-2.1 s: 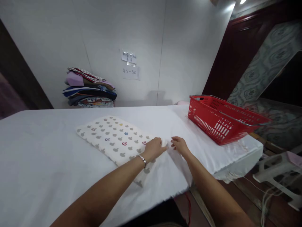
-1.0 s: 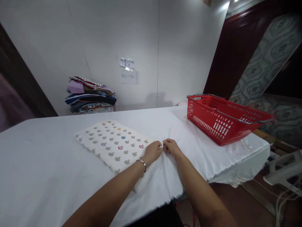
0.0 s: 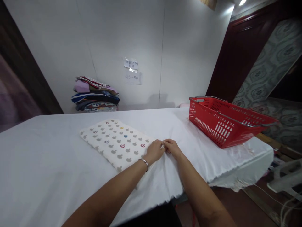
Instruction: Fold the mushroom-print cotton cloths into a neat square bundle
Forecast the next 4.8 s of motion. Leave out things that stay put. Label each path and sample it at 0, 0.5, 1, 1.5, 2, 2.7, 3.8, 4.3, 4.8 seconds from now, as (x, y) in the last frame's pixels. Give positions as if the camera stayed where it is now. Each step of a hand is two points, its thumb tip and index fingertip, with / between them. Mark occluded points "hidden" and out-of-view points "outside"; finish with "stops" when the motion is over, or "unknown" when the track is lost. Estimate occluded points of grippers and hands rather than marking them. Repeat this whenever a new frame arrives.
white mushroom-print cloth: (121, 143) (122, 146) (121, 146) (121, 146) (121, 150) (123, 147) (127, 147) (126, 146) (122, 146)
left hand: (164, 147)/(164, 147) (156, 169)/(160, 156) (141, 184)/(143, 180) (141, 187)/(144, 185) (145, 177)/(141, 162) (111, 153)/(112, 149) (87, 133)/(84, 134) (101, 132)/(96, 128) (107, 133)/(104, 130)
right hand: (164, 141)/(163, 144) (164, 144)/(162, 145) (165, 144)/(164, 146) (165, 145)/(164, 147) (151, 146)/(149, 141) (132, 184)/(126, 171) unknown

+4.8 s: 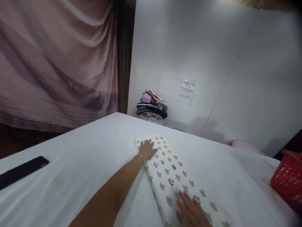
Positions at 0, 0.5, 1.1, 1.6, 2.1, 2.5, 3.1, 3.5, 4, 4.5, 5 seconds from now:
white mushroom-print cloth: (170, 175) (165, 173) (166, 174) (170, 174) (170, 175) (170, 177) (172, 177) (172, 182) (174, 183) (175, 177) (172, 174)
left hand: (157, 148)/(154, 142) (157, 149)/(154, 143) (157, 149)/(154, 142) (157, 149)/(154, 143) (162, 149)/(158, 144) (170, 175)/(166, 162) (172, 177)/(168, 164) (178, 198)/(176, 182) outside outside outside/(233, 224)
right hand: (178, 217)/(173, 195) (157, 144)/(156, 139) (154, 141)/(156, 137) (163, 152)/(165, 145) (171, 170)/(171, 159) (176, 175)/(176, 162) (191, 191)/(190, 175) (198, 205)/(195, 186) (242, 221)/(237, 208) outside/(244, 224) (238, 220)/(237, 215)

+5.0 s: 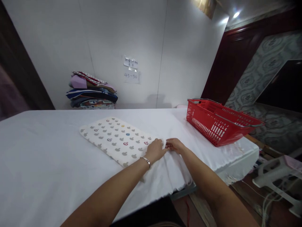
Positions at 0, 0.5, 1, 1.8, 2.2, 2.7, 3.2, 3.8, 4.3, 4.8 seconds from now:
left hand: (166, 150)/(162, 145) (163, 145)/(161, 144) (164, 145)/(162, 143) (161, 143)/(162, 143) (162, 142)/(163, 144) (163, 143)/(163, 144) (162, 139)/(161, 143) (165, 143)/(163, 144) (163, 141)/(162, 145) (164, 147)/(165, 145)

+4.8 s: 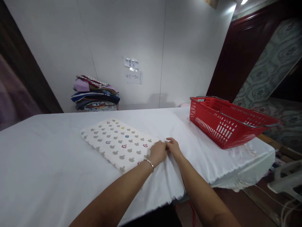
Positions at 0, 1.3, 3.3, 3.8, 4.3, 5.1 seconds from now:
white mushroom-print cloth: (122, 143) (121, 143) (128, 147) (129, 148) (124, 146) (125, 147)
left hand: (164, 149)/(165, 147) (146, 174)/(154, 163) (95, 132)/(95, 130) (90, 129)/(89, 130) (120, 126)/(118, 122) (91, 134)/(85, 132)

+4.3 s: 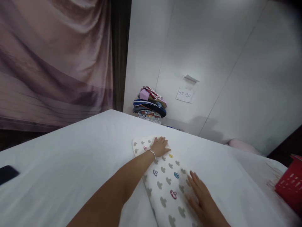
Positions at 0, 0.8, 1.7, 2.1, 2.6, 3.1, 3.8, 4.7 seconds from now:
white mushroom-print cloth: (170, 183) (172, 186) (167, 183) (172, 187) (178, 191) (201, 205) (194, 201) (188, 196)
left hand: (170, 149)/(167, 141) (143, 148)/(139, 142) (143, 139)/(136, 135) (148, 173)/(143, 159) outside outside (146, 161)/(143, 156) (155, 154)/(151, 156)
right hand: (188, 197)/(186, 177) (186, 184)/(186, 171) (208, 206)/(206, 205) (220, 221)/(214, 209) (234, 218)/(227, 202) (263, 215)/(260, 199) (211, 213)/(208, 192) (188, 178)/(193, 170)

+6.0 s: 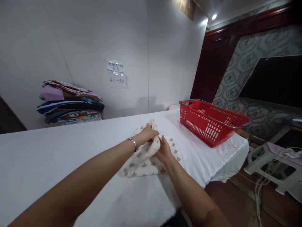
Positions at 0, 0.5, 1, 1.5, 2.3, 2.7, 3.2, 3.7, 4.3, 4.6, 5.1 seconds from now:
white mushroom-print cloth: (149, 154) (156, 150) (160, 152) (158, 152) (157, 154) (158, 154) (156, 154) (151, 154) (121, 153) stops
left hand: (159, 135)/(156, 130) (175, 146)/(170, 138) (161, 146)/(160, 140) (152, 151)/(148, 144) (154, 142)/(151, 135) (155, 141)/(150, 135) (151, 151)/(148, 144) (138, 145)/(134, 143) (120, 158)/(120, 155) (124, 173)/(125, 166) (125, 174)/(126, 168)
right hand: (161, 136)/(154, 136) (174, 141)/(166, 143) (170, 143)/(170, 142) (172, 144)/(174, 142) (160, 142)/(163, 133) (162, 141)/(164, 135) (163, 152)/(164, 144) (167, 156)/(170, 145) (152, 144)/(151, 143) (143, 141)/(145, 143) (146, 141)/(146, 143)

